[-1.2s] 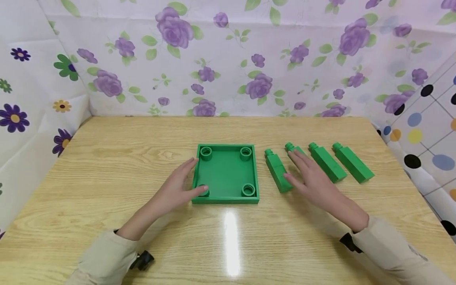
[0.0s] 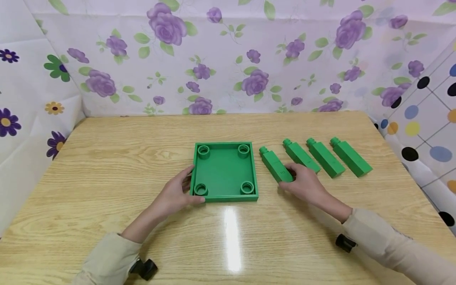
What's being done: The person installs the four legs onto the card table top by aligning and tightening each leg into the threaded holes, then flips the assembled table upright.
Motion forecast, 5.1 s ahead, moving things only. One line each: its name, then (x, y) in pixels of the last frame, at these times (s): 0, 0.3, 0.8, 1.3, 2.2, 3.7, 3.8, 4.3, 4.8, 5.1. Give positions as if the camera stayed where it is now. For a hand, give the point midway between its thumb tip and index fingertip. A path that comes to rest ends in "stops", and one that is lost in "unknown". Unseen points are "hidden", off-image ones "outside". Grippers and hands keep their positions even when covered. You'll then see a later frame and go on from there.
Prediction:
green plastic table leg: (276, 167) (276, 166) (276, 152) (270, 135) (245, 115) (202, 137) stops
right hand: (278, 173) (278, 172) (278, 158) (276, 140) (251, 101) (194, 123) stops

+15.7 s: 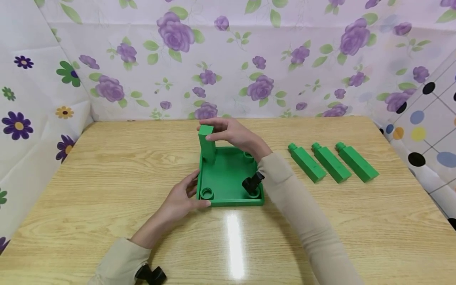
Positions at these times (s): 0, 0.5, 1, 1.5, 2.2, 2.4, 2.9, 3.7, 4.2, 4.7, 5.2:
green plastic table leg: (307, 163) (307, 163) (307, 163) (307, 163) (307, 163) (307, 163) (307, 163) (306, 162) (307, 161) (300, 163) (293, 148)
right hand: (200, 130) (200, 133) (200, 133) (202, 133) (204, 134) (222, 136) (282, 143) (308, 162) (309, 169) (305, 167) (301, 149)

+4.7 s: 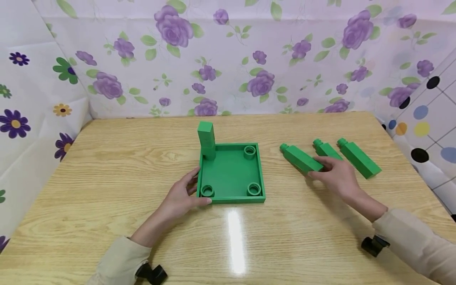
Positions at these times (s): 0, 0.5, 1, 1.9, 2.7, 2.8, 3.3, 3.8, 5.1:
green plastic table leg: (301, 160) (294, 145) (287, 129) (256, 133) (250, 138) stops
right hand: (306, 164) (302, 146) (298, 123) (254, 116) (246, 124) stops

